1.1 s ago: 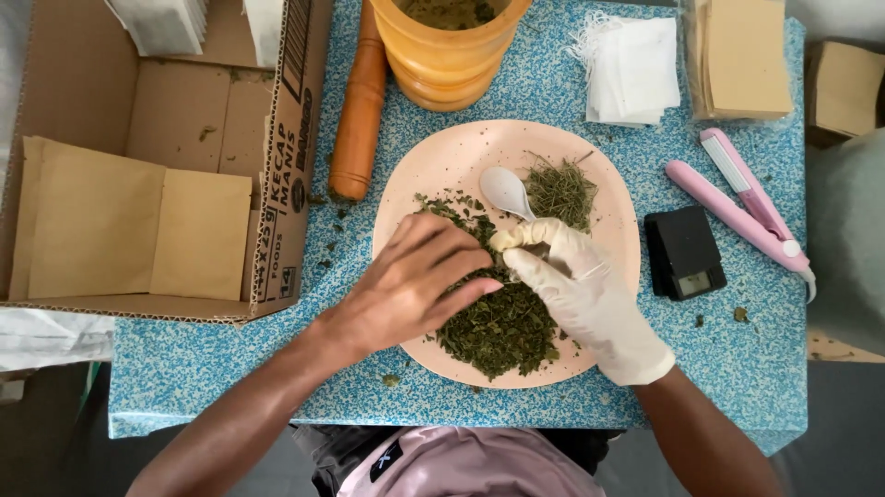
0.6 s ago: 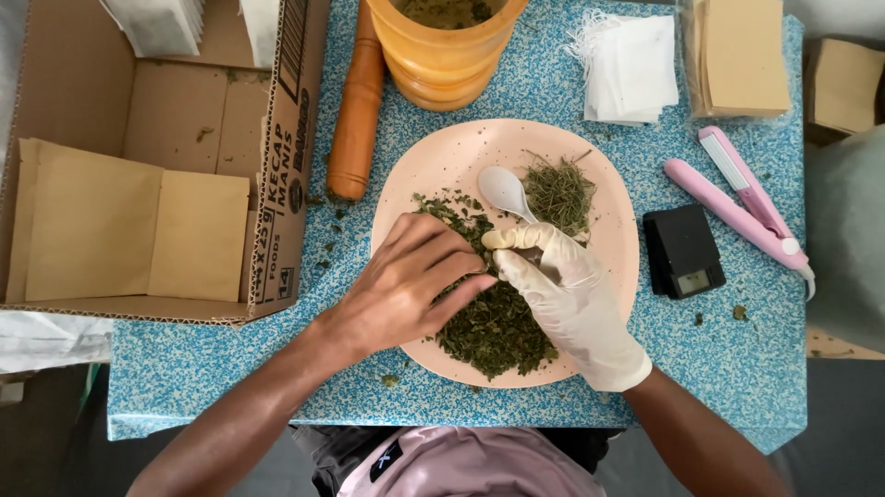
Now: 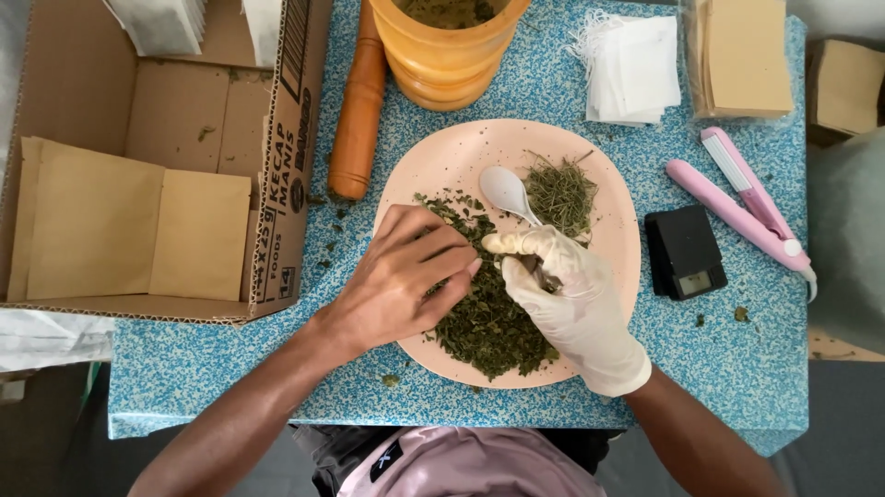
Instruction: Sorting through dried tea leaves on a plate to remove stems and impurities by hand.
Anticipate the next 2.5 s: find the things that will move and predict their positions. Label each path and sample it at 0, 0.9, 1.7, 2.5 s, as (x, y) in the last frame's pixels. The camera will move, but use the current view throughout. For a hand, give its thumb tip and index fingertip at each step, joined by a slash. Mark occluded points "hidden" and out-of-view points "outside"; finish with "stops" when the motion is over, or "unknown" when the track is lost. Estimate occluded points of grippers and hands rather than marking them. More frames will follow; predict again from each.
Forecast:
left hand: (473, 268)/(476, 273) (469, 263)/(464, 277) (476, 275)/(462, 293) (469, 277)/(477, 270)

